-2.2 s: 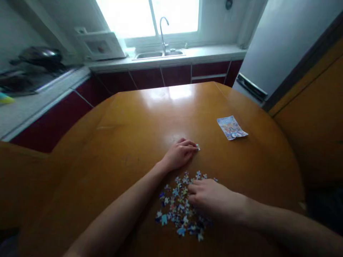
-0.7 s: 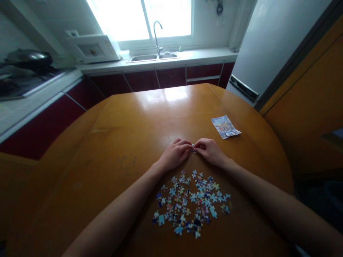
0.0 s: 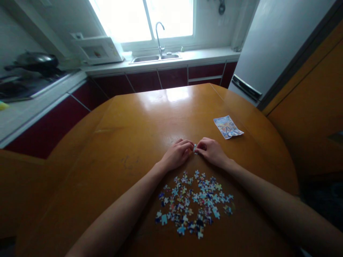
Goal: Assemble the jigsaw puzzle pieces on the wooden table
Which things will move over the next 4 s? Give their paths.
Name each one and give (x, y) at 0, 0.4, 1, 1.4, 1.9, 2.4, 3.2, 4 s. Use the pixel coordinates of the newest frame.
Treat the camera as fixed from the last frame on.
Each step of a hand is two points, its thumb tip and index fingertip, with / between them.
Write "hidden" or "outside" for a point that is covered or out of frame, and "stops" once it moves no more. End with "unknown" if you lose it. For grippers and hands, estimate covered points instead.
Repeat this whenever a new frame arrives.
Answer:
left hand: (188, 151)/(194, 152) (187, 152)/(195, 154) (188, 151)/(195, 152) (190, 151)/(199, 150) (188, 151)/(199, 149) (187, 151)/(197, 151) (187, 152)/(197, 151) (186, 146)/(191, 135)

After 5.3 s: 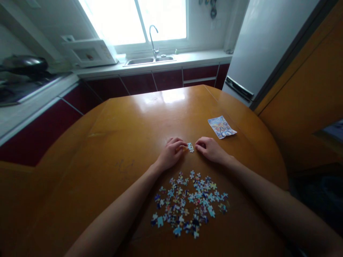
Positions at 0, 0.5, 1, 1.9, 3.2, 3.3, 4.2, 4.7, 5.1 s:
left hand: (183, 147)/(187, 148) (183, 148)/(188, 148) (183, 148)/(188, 148) (183, 148)/(188, 148) (184, 148)/(188, 149) (184, 148)/(188, 149) (189, 151)/(190, 146) (190, 152)/(190, 149) (186, 149)/(189, 148)
right hand: (196, 146)/(196, 149) (196, 147)/(196, 150) (196, 147)/(196, 150) (196, 147)/(196, 150) (191, 218)/(193, 218) (191, 219)/(193, 219) (194, 147)/(193, 144) (192, 153)/(192, 149) (196, 150)/(195, 150)

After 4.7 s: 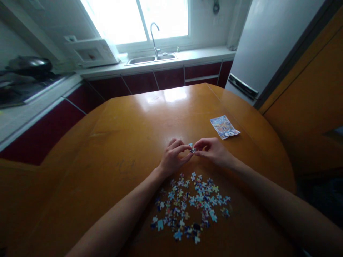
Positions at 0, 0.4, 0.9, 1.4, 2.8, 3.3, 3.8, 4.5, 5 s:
left hand: (192, 153)/(192, 150) (187, 150)/(191, 149) (187, 154)/(193, 156) (188, 154)/(195, 157) (184, 155)/(195, 155) (185, 154)/(194, 156) (185, 153)/(194, 156) (182, 150)/(191, 152) (183, 149)/(190, 151)
right hand: (194, 154)/(194, 150) (198, 151)/(197, 151) (197, 156)/(196, 155) (197, 154)/(197, 154) (201, 141)/(198, 142) (205, 142)/(200, 142) (203, 152)/(195, 155) (205, 146)/(200, 146) (214, 180)/(210, 184)

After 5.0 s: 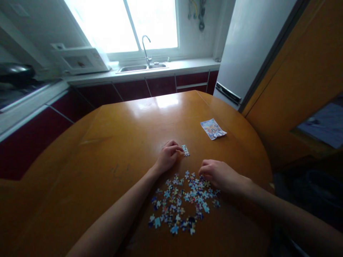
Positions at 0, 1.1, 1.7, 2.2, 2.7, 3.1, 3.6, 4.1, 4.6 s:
left hand: (177, 152)/(183, 153) (187, 155)/(185, 150) (187, 156)/(186, 153) (186, 155)/(186, 153) (182, 151)/(183, 153) (185, 154)/(185, 152) (183, 150)/(184, 152) stops
right hand: (205, 177)/(203, 181) (190, 149)/(190, 149) (189, 153)/(189, 151) (191, 154)/(190, 153) (192, 153)/(191, 154) (191, 153)/(190, 155) (192, 154)/(190, 155) (192, 155)/(190, 156) (191, 157)/(189, 159)

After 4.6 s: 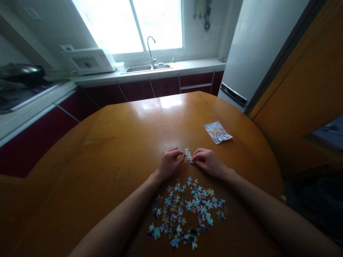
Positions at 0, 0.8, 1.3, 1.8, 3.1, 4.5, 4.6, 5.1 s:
left hand: (185, 154)/(185, 158) (185, 158)/(190, 158) (187, 162)/(192, 163) (187, 162)/(192, 163) (183, 157)/(188, 156) (190, 162)/(190, 161) stops
right hand: (194, 161)/(192, 164) (194, 163)/(192, 166) (198, 161)/(193, 165) (195, 163)/(191, 166) (197, 179)/(195, 184) (192, 161)/(192, 161) (192, 161)/(193, 162) (192, 160)/(194, 159)

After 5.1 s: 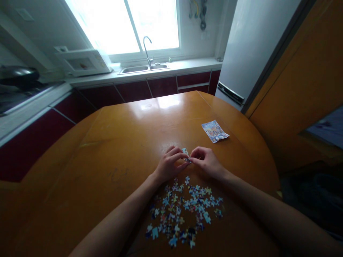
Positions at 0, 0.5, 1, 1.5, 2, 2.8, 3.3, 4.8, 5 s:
left hand: (188, 162)/(188, 159) (188, 162)/(189, 159) (183, 159)/(187, 163) (185, 163)/(187, 170) (186, 163)/(187, 171) (187, 163)/(186, 171) (183, 157)/(186, 163) (187, 161)/(185, 169) (187, 161)/(186, 168)
right hand: (189, 159)/(191, 159) (193, 157)/(193, 157) (193, 164)/(192, 166) (192, 166)/(191, 169) (193, 165)/(192, 168) (195, 165)/(192, 168) (194, 165)/(192, 167) (193, 162)/(192, 165) (193, 162)/(192, 164)

